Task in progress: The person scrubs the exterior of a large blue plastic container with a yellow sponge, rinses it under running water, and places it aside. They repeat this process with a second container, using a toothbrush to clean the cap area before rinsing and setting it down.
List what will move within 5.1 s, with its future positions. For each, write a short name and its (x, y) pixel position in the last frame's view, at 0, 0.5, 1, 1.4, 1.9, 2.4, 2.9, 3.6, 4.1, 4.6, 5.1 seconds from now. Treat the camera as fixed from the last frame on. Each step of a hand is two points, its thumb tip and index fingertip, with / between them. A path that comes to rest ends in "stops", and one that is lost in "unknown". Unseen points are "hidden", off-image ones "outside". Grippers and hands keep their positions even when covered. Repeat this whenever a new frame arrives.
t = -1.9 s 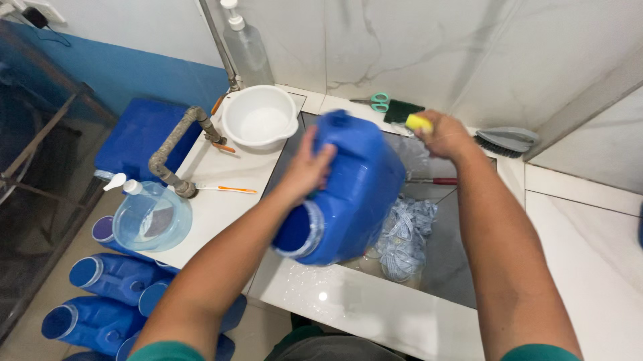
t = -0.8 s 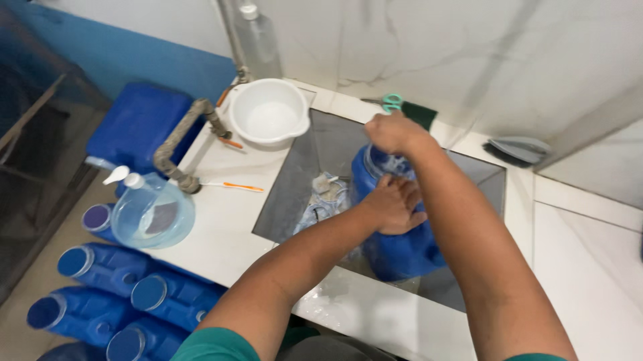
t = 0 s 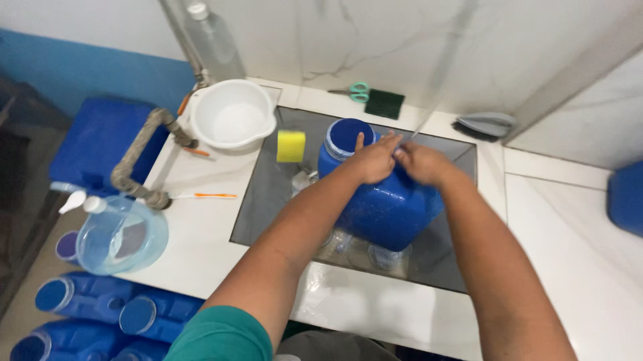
large blue plastic water container: (380, 191) (398, 201) (377, 188) (368, 165) (372, 162) (369, 188) (401, 207) (393, 217) (381, 224) (391, 224) (373, 205)
yellow sponge: (290, 146) (303, 188) (315, 229) (318, 229) (310, 262) (248, 148) (231, 127) stops
dark blue screw cap: (351, 136) (368, 141) (352, 149) (357, 147) (356, 150) (346, 154) (376, 140) (366, 157) (351, 170) (410, 130) (392, 126)
clear plastic cap seal: (341, 153) (378, 160) (351, 168) (353, 169) (350, 170) (345, 174) (360, 140) (362, 177) (354, 184) (398, 148) (386, 141)
left hand: (395, 165)/(399, 136) (382, 177)/(397, 141) (304, 194)/(300, 188) (308, 232)/(315, 229) (307, 249)/(310, 249) (235, 155)/(227, 138) (411, 172)/(418, 150) (368, 155)/(362, 144) (331, 199)/(376, 147) (428, 131)/(411, 98) (389, 119)/(388, 123)
right hand: (396, 151)/(403, 143) (401, 173)/(414, 169) (396, 174)/(404, 162) (399, 167)/(406, 156) (399, 167)/(406, 157) (386, 173)/(392, 159) (408, 188)/(423, 180) (393, 202)/(406, 189) (376, 202)/(388, 188) (371, 201)/(379, 179) (386, 155)/(403, 143)

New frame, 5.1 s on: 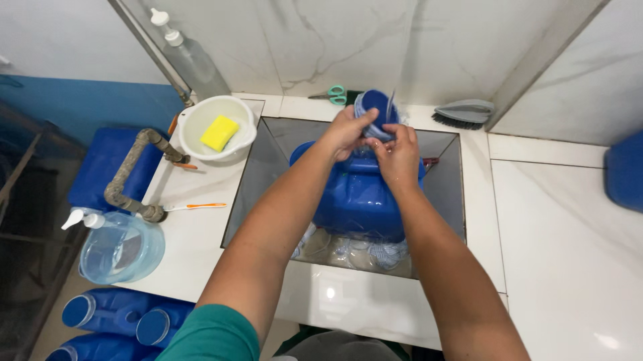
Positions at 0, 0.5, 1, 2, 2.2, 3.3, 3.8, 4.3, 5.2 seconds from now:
large blue plastic water container: (360, 196) (360, 196) (360, 196) (345, 174) (350, 184) (349, 178) (353, 180) (345, 184) (409, 207)
dark blue screw cap: (376, 112) (371, 107) (368, 115) (378, 111) (382, 125) (396, 136) (396, 145) (393, 143) (480, 156)
clear plastic cap seal: (372, 127) (373, 98) hidden hidden hidden hidden hidden hidden hidden
left hand: (372, 105)/(373, 110) (376, 119)/(374, 116) (357, 108)/(358, 105) (394, 183)/(383, 168) (400, 212)/(391, 203) (365, 188)/(371, 162) (363, 186)/(370, 161) (364, 187)/(369, 164) (414, 117)/(416, 115)
right hand: (371, 141)/(387, 128) (367, 112)/(374, 115) (393, 103)/(396, 111) (376, 96)/(385, 92) (375, 98)/(381, 98) (375, 141)/(386, 123) (380, 148)/(393, 117) (369, 137)/(405, 120) (462, 215)/(472, 213)

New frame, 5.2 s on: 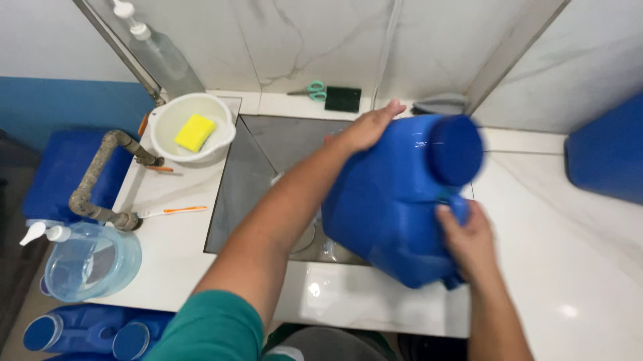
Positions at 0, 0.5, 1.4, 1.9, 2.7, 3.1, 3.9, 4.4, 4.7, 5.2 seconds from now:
large blue plastic water container: (397, 201) (471, 216) (344, 186) (359, 179) (348, 190) (345, 197) (334, 198) (323, 197) (324, 200) (326, 176)
dark blue screw cap: (456, 149) (618, 222) (276, 182) (306, 132) (308, 166) (300, 156) (282, 205) (263, 188) (268, 192) (194, 262)
left hand: (393, 114)/(394, 112) (402, 127)/(390, 86) (340, 149)/(329, 133) (378, 178)/(365, 159) (304, 191)/(334, 144) (311, 171)/(281, 161) (282, 217)/(305, 169) (289, 216)/(243, 175) (288, 210)/(282, 147) (320, 179)/(300, 153)
right hand: (442, 207)/(451, 204) (553, 265)/(548, 271) (363, 103)/(358, 100) (365, 69)/(362, 59) (349, 164)/(362, 155) (341, 166)/(356, 156) (323, 194)/(334, 178) (310, 193)/(322, 178) (318, 194)/(330, 176) (354, 110)/(352, 110)

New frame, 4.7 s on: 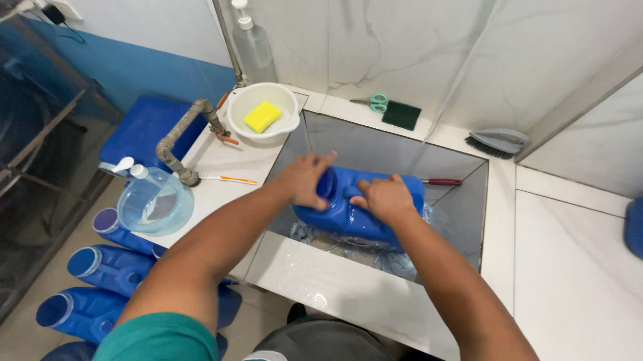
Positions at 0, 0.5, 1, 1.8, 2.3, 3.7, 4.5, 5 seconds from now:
large blue plastic water container: (360, 208) (366, 187) (384, 194) (383, 195) (402, 82) (408, 169) (376, 172) (422, 144)
dark blue screw cap: (320, 183) (243, 230) stops
left hand: (324, 209)/(331, 149) (360, 187)/(346, 159) (377, 170)/(367, 148) (342, 197)/(332, 183) (208, 139)/(266, 137) (418, 173)/(395, 110) (334, 175)/(309, 123) (311, 195)/(322, 153)
right hand: (355, 200)/(369, 187) (406, 130)/(404, 129) (396, 176)/(409, 150) (375, 164)/(387, 149) (481, 4)/outside (444, 68)/(437, 63) (494, 207)/(486, 206) (495, 235)/(499, 223)

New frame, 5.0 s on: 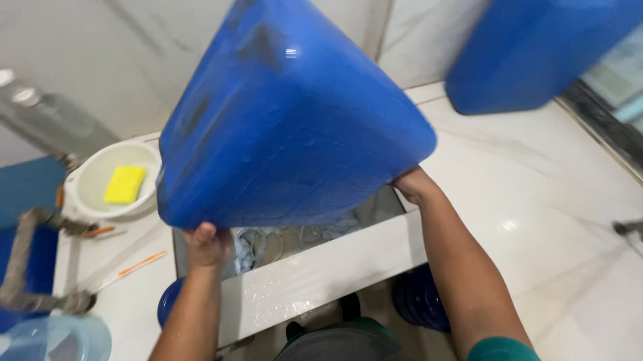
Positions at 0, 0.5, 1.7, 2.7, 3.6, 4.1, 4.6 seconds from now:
large blue plastic water container: (291, 125) (495, 158) (470, 144) stops
dark blue screw cap: (173, 303) (184, 307) outside hidden hidden hidden hidden
left hand: (212, 230)/(201, 185) (217, 324)/(220, 268) outside (367, 294)/(355, 267) outside outside outside
right hand: (383, 163)/(381, 153) (598, 113)/(618, 83) (596, 329)/(597, 319) (415, 133)/(435, 126) outside outside outside

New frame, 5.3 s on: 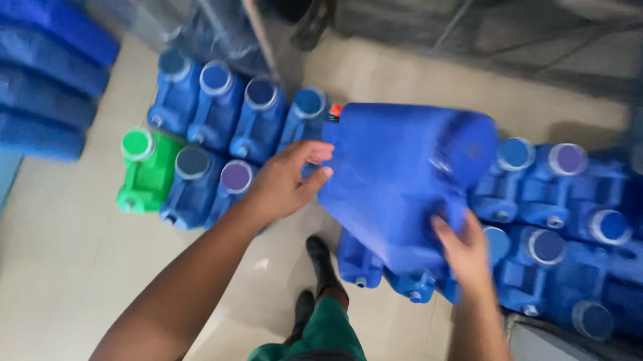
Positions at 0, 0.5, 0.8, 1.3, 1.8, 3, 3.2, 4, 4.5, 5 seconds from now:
indigo-blue water container with red tap: (404, 186) outside outside outside outside outside outside outside outside outside
left hand: (332, 173)/(330, 150) outside outside outside outside outside outside outside outside outside
right hand: (433, 219)/(438, 208) outside outside outside outside outside outside outside outside outside

